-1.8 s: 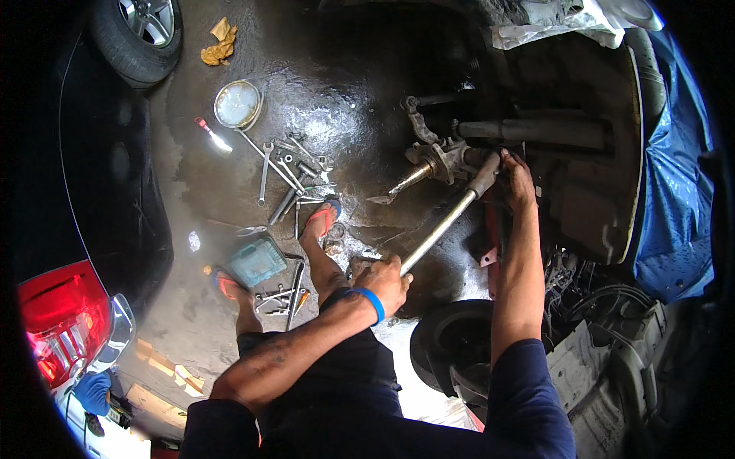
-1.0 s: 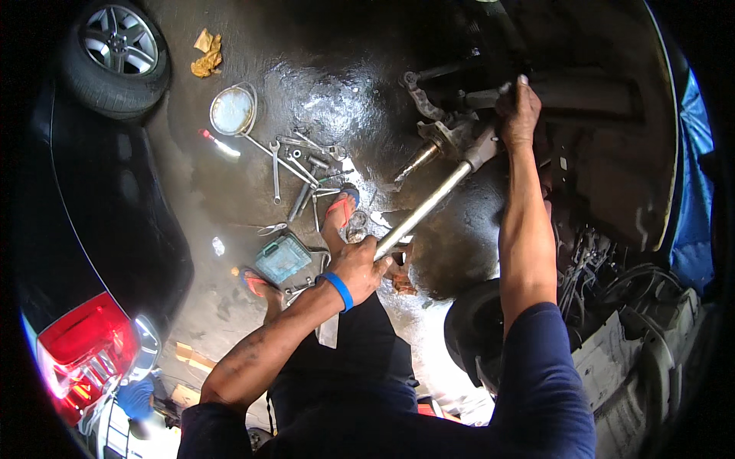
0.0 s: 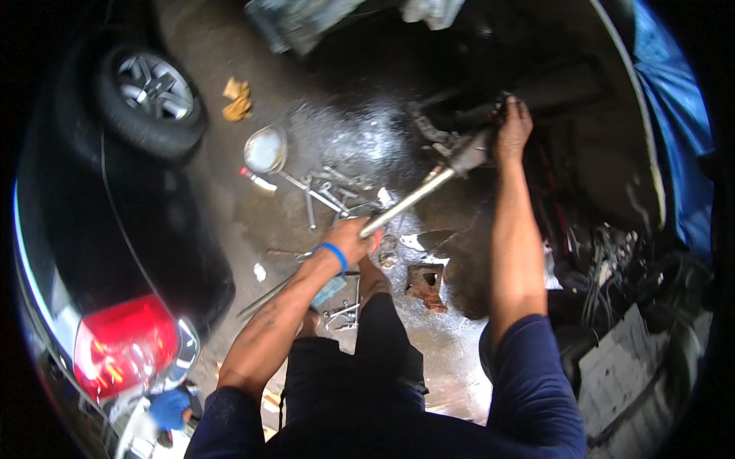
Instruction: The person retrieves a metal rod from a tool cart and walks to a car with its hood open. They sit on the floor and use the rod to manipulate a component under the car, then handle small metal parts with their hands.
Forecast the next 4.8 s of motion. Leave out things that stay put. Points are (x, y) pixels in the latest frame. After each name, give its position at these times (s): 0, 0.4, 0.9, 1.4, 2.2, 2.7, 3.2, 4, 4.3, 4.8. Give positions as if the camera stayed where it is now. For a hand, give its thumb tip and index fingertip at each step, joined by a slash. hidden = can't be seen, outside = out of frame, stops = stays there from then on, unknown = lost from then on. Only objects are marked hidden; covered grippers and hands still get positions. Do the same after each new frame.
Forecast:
long steel handle rod: (367, 231) (375, 240) (382, 251) (349, 204) (346, 92) (337, 171) (337, 189) (334, 198) (344, 200) (349, 192)
large ratchet head with socket: (477, 147) (476, 148) (475, 150) (474, 146) (456, 127) (460, 136) (458, 122) (464, 123) (474, 136) (475, 124)
left hand: (376, 238)/(371, 228) (381, 249)/(375, 236) (387, 257)/(383, 243) (355, 211)/(353, 198) (325, 92)/(330, 81) (322, 177)/(322, 164) (334, 203)/(324, 194) (343, 213)/(332, 207) (372, 211)/(368, 166) (476, 140)/(493, 127)
right hand: (511, 99)/(502, 99) (475, 155)/(484, 148) (481, 153)/(492, 141) (483, 149)/(494, 131) (471, 134)/(483, 128) (471, 144)/(483, 131) (373, 228)/(381, 222) (235, 287)/(222, 274) (240, 279)/(227, 282) (215, 269)/(208, 274)

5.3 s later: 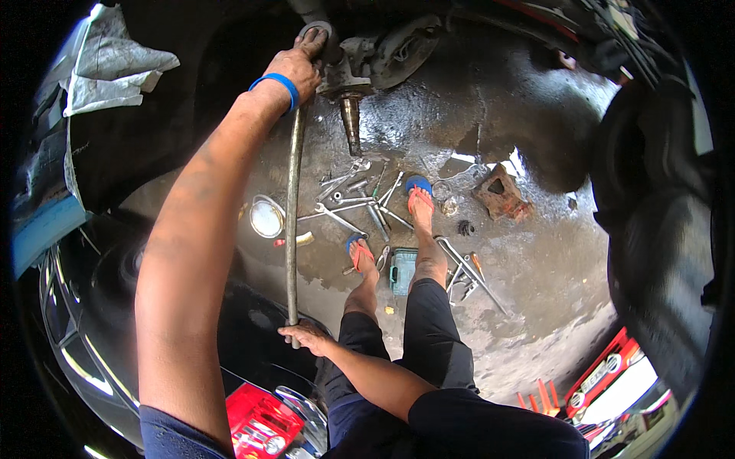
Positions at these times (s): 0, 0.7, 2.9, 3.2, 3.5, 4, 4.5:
long steel handle rod: (292, 195) (296, 216) (329, 235) (288, 233) (389, 228) (498, 134) (314, 206)
large ratchet head with socket: (314, 41) (313, 43) (318, 60) (313, 49) (322, 55) (334, 41) (321, 48)
left hand: (314, 67)/(322, 34) (308, 54)/(310, 49) (344, 306)/(337, 302) (295, 300)/(285, 293) (420, 300)/(409, 303) (562, 197)/(551, 203) (318, 291)/(307, 283)
right hand: (279, 330)/(286, 334) (284, 335)/(294, 344) (341, 341)/(334, 332) (281, 323)/(278, 321) (407, 335)/(410, 336) (565, 235)/(569, 224) (302, 314)/(300, 309)

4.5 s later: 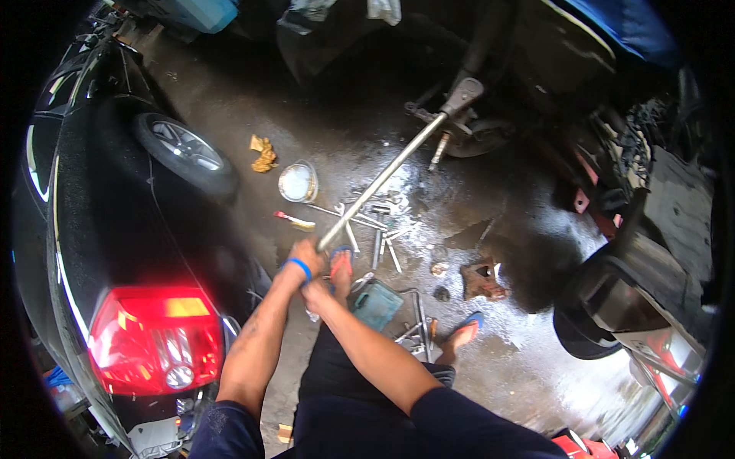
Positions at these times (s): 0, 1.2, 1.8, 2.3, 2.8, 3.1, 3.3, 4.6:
long steel handle rod: (374, 186) (513, 215) (343, 149) (391, 204) (415, 222) (471, 232) (479, 228) (455, 217)
large ratchet head with socket: (463, 95) (469, 95) (459, 93) (461, 96) (466, 98) (473, 100) (477, 101) (460, 117)
left hand: (329, 253)/(320, 243) (538, 277)/(526, 279) (296, 194)/(282, 196) (369, 272)/(358, 266) (399, 291)/(385, 281) (470, 319)/(455, 296) (440, 305)/(436, 295) (474, 102)/(472, 92)
right hand: (296, 267)/(293, 263) (526, 306)/(531, 300) (361, 307)/(361, 297) (559, 336)/(559, 327) (487, 279)/(497, 261) (450, 262)/(460, 263) (461, 266)/(464, 267) (437, 285)/(442, 281)

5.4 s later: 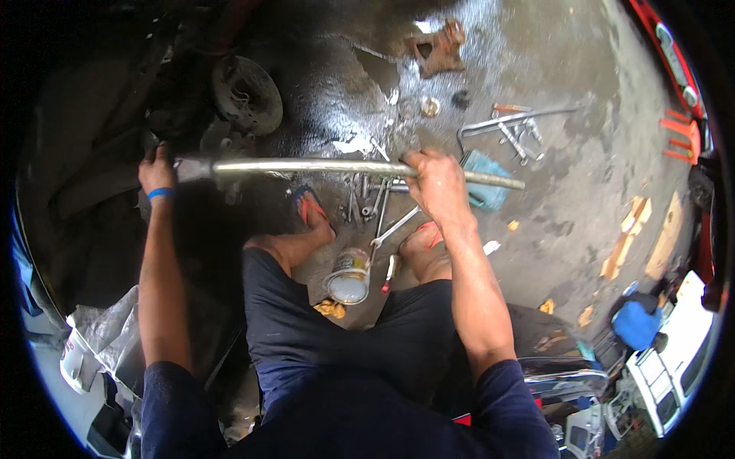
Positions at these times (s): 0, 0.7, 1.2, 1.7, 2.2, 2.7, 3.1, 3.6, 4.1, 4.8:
long steel handle rod: (373, 168) (325, 131) (340, 208) (386, 179) (359, 102) (356, 141) (321, 254) (361, 169) (354, 77) (321, 245)
large ratchet head with socket: (187, 170) (192, 172) (180, 199) (177, 170) (183, 142) (182, 153) (180, 212) (180, 168) (183, 136) (179, 194)
left hand: (162, 142)/(158, 144) (149, 144)/(148, 124) (158, 115)/(163, 102) (159, 94)/(167, 82) (152, 127)/(158, 112) (152, 139)/(162, 121) (149, 135)/(165, 118) (148, 142)/(154, 122) (150, 144)/(157, 126) (143, 126)/(157, 105)
right hand: (413, 174)/(412, 162) (441, 156)/(422, 133) (396, 291)/(373, 279) (396, 247)/(391, 241) (455, 97)/(447, 75) (444, 148)/(433, 128) (354, 305)/(338, 287) (437, 180)/(420, 158) (429, 68)/(422, 44) (340, 298)/(328, 279)

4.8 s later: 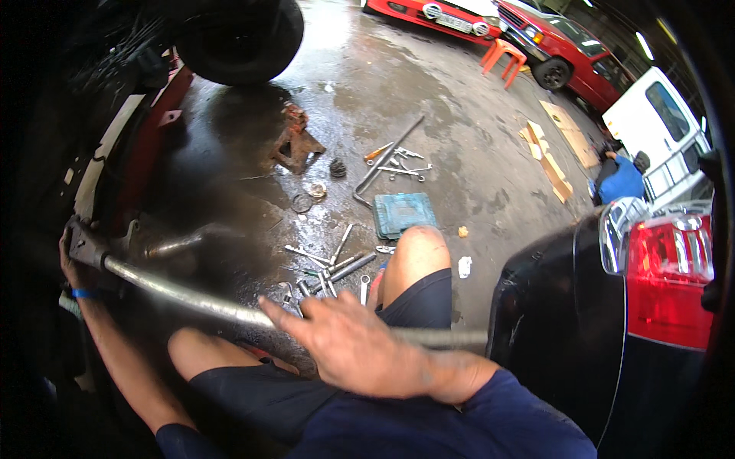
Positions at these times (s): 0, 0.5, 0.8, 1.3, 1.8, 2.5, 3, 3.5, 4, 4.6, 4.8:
long steel handle rod: (270, 319) (252, 127) (225, 135) (253, 177) (251, 238) (237, 125) (222, 108) (256, 268) (255, 165) (263, 191) (271, 199)
large ratchet head with socket: (86, 247) (94, 225) (108, 212) (78, 238) (79, 250) (94, 220) (92, 215) (87, 244) (96, 222) (100, 223) (107, 220)
left hand: (65, 234)/(78, 216) (67, 245)/(70, 232) (78, 229)/(80, 218) (67, 228)/(76, 212) (67, 229)/(75, 215) (73, 229)/(75, 215) (67, 231)/(72, 216) (68, 225)/(77, 206) (69, 223)/(75, 212) (67, 226)/(80, 216) (73, 222)/(74, 212)
right hand: (316, 337)/(274, 298) (283, 122)/(273, 108) (268, 125)/(256, 112) (315, 187)/(259, 156) (322, 268)/(255, 228) (288, 115)/(259, 105) (264, 100)/(245, 87) (311, 300)/(276, 266) (304, 168)/(272, 154) (293, 191)/(273, 181) (296, 199)/(275, 186)

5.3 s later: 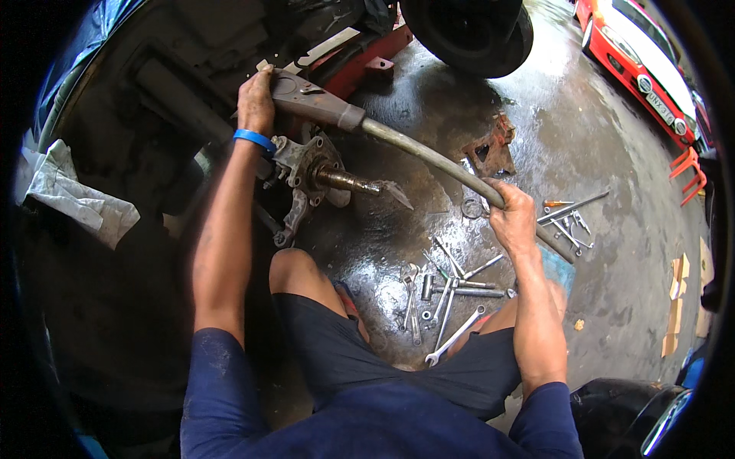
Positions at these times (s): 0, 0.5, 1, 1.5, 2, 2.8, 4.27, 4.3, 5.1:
long steel handle rod: (480, 187) (484, 197) (546, 225) (582, 299) (538, 370) (544, 358) (537, 343) stops
large ratchet head with socket: (312, 101) (313, 168) (406, 278) (383, 290) (404, 317) (269, 104) (259, 131) (259, 129) (267, 124)
left hand: (264, 70)/(278, 78) (270, 149)/(269, 134) (387, 291)/(383, 259) (377, 292)/(376, 280) (405, 324)/(395, 312) (267, 107)/(255, 94) (250, 110)/(268, 106) (250, 110)/(267, 105) (246, 112)/(262, 106)
right hand: (500, 202)/(489, 181) (499, 204)/(493, 182) (558, 215)/(556, 204) (573, 302)/(583, 303) (532, 372)/(539, 372) (527, 340)/(528, 334) (256, 150)/(271, 125) (261, 141)/(277, 121) (280, 126)/(303, 122)

